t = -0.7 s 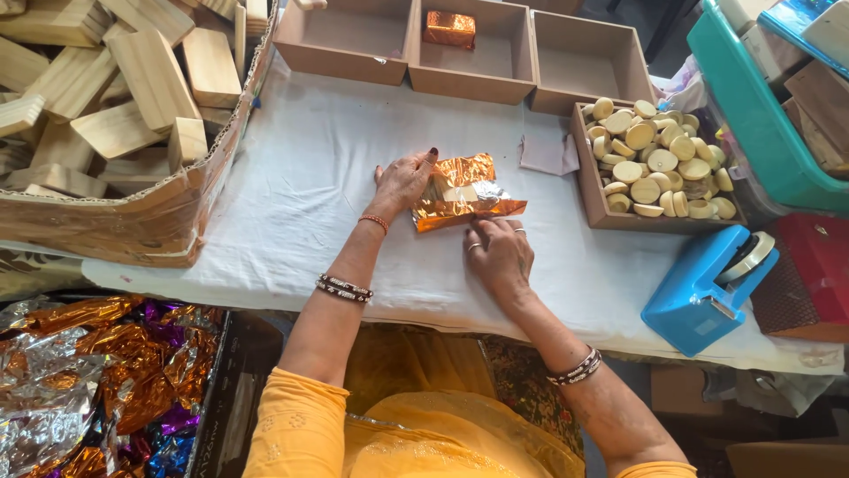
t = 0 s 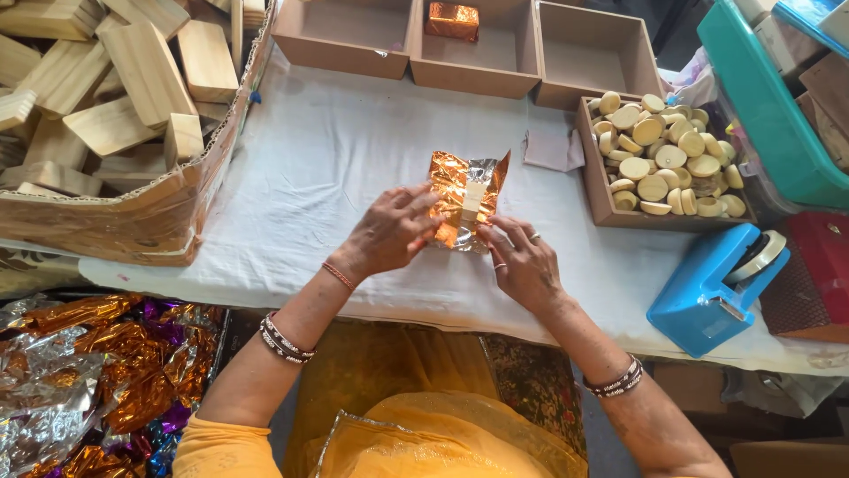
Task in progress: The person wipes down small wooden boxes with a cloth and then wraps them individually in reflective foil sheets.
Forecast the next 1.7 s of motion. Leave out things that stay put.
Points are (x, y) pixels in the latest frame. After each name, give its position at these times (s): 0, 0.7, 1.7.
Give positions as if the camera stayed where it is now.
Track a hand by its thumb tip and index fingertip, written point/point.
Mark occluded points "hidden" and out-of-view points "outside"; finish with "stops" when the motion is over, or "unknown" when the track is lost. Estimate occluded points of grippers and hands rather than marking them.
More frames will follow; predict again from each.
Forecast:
left hand: (428, 234)/(443, 213) (426, 243)/(435, 236) (435, 216)/(434, 212)
right hand: (495, 249)/(485, 227) (499, 251)/(483, 236) (497, 228)/(494, 222)

